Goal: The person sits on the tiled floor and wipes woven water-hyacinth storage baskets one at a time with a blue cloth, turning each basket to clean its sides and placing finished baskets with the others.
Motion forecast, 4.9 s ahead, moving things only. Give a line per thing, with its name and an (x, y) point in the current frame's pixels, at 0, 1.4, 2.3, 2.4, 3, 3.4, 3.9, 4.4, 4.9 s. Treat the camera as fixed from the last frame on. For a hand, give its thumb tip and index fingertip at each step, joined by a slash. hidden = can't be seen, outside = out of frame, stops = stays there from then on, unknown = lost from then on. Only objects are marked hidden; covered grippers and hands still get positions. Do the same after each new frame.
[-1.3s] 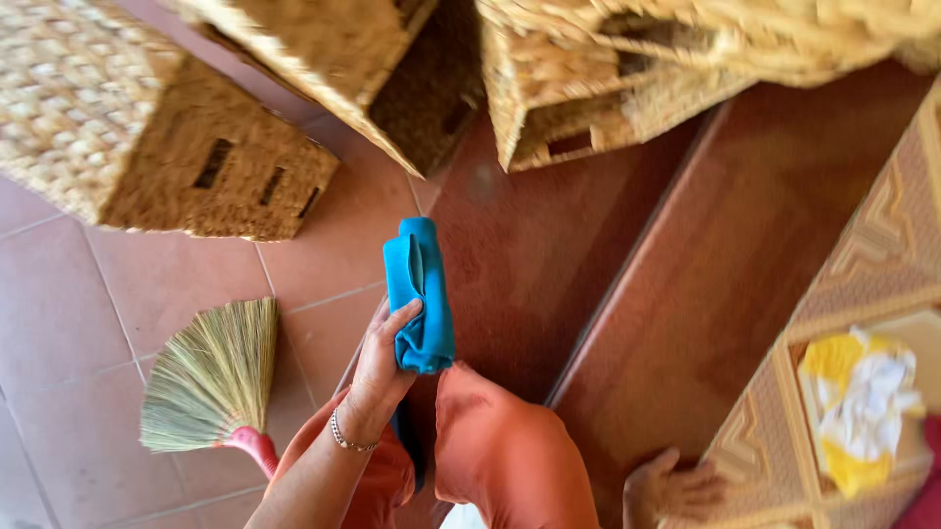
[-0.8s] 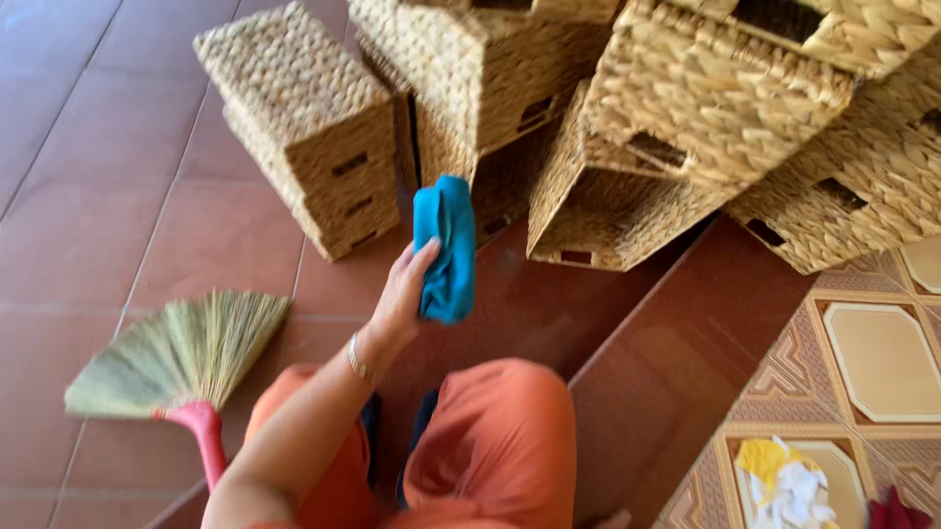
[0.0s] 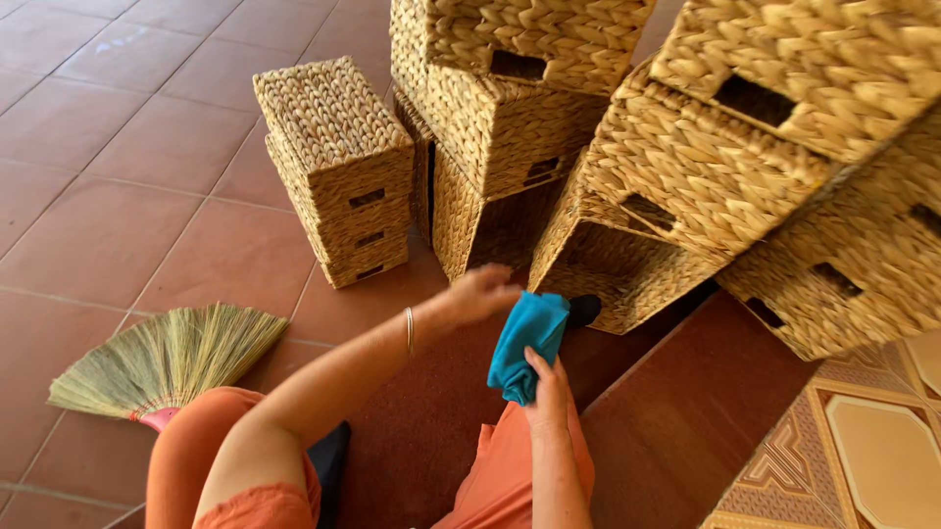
blue cloth: (528, 345) (552, 440) (522, 366) (521, 354) (579, 328) (498, 303) (418, 341) (526, 300) (423, 440)
woven basket with handle slots: (537, 40) hidden hidden (122, 175) (329, 315) (410, 359) (392, 396) (415, 405) (467, 389)
right hand: (529, 349)/(529, 331) (553, 441)/(556, 423) (518, 366)/(535, 340) (516, 350)/(530, 326) (565, 336)/(583, 313) (512, 331)/(519, 292) (453, 375)/(441, 340) (545, 330)/(536, 298) (499, 434)/(456, 415)

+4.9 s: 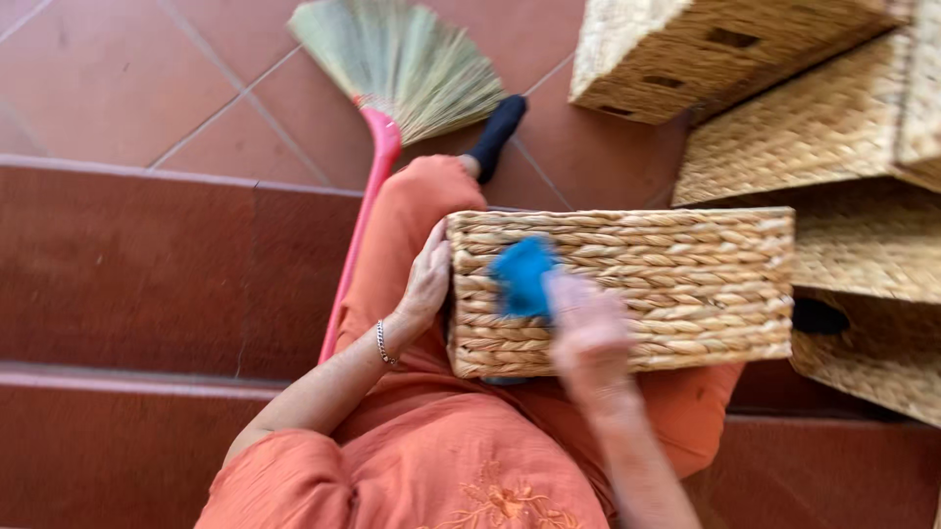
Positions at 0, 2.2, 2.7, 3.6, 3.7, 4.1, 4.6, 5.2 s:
blue cloth: (525, 276) (740, 199) (798, 255) (475, 224) (381, 260) (719, 237) (387, 231) (438, 209)
woven basket with handle slots: (620, 291) (635, 250) (635, 250) (569, 260) (568, 258) (547, 250) (538, 245) (545, 240)
grass broom with pink handle: (385, 100) (64, 282) (101, 294) stops
left hand: (446, 241)/(457, 216) (256, 231)/(219, 254) (249, 230)/(229, 220) (401, 158)/(393, 186) (392, 157)/(391, 181) (383, 153)/(379, 176) (394, 144)/(403, 145) (453, 159)/(429, 168)
right hand: (585, 321)/(567, 283) (730, 220)/(760, 176) (788, 281)/(815, 255) (493, 271)/(501, 243) (398, 299)/(398, 265) (701, 271)/(739, 246) (420, 262)/(415, 233) (455, 249)/(459, 215)

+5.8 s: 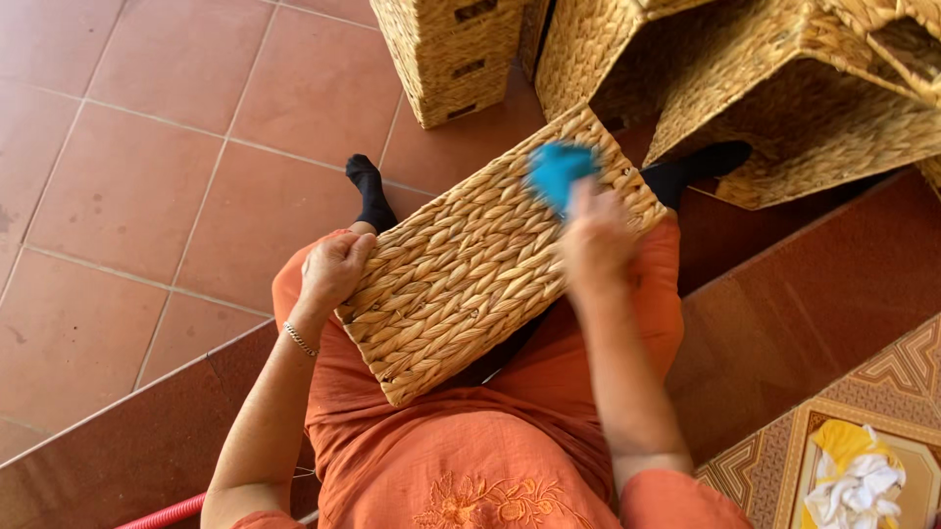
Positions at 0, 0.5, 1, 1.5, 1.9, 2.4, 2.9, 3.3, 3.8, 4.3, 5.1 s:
blue cloth: (563, 175) (594, 204) (326, 383) (549, 183) (456, 244) (661, 226) (787, 167) (482, 271) (643, 66) (658, 73) (677, 74)
woven basket with handle slots: (493, 253) (492, 247) (505, 243) (490, 262) (466, 261) (480, 273) (578, 158) (572, 187) (544, 197) stops
left hand: (370, 238)/(367, 246) (339, 239)/(340, 247) (286, 223)/(338, 238) (344, 250)/(349, 255) (337, 235)/(343, 236) (486, 170)/(467, 187) (448, 171)/(450, 189) (418, 207)/(441, 193) (470, 164)/(481, 173) (482, 150)/(483, 153) (452, 143)/(459, 169)
right hand: (573, 203)/(581, 189) (616, 247)/(625, 207) (370, 386)/(352, 363) (562, 205)/(568, 197) (499, 263)/(487, 240) (655, 238)/(676, 218) (763, 207)/(815, 169) (531, 293)/(519, 253) (664, 107)/(672, 73) (679, 117)/(699, 75) (686, 127)/(712, 91)

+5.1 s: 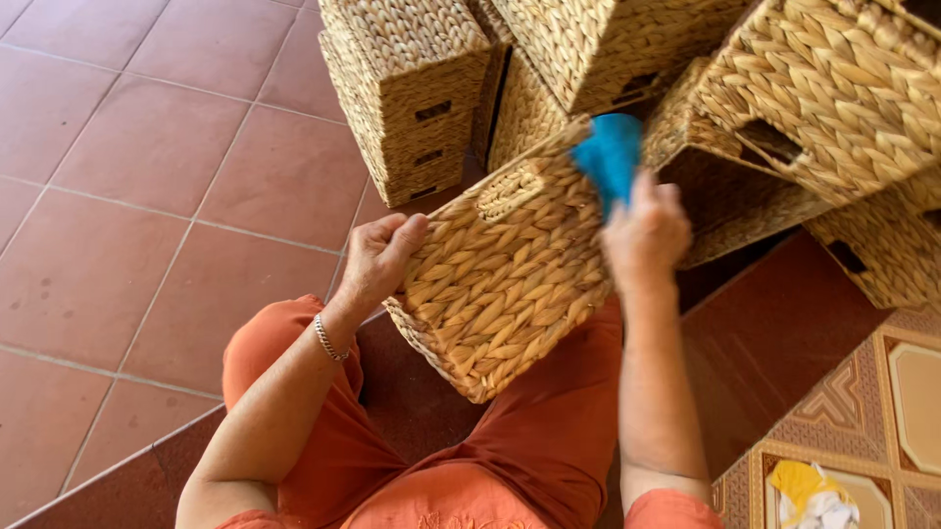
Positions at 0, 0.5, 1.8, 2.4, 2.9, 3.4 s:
blue cloth: (609, 159) (583, 183) (444, 254) (349, 311) (371, 258) (577, 143)
woven basket with handle slots: (507, 264) (487, 252) (461, 252) (456, 239) (468, 246) (477, 238)
left hand: (417, 220)/(424, 243) (385, 211)/(385, 241) (343, 216)/(353, 233) (322, 215)/(334, 228) (337, 208)/(339, 232) (379, 199)/(384, 222)
right hand: (622, 202)/(639, 172) (606, 223)/(614, 190) (494, 284)/(488, 250) (400, 343)/(397, 307) (416, 300)/(421, 272) (589, 175)/(600, 153)

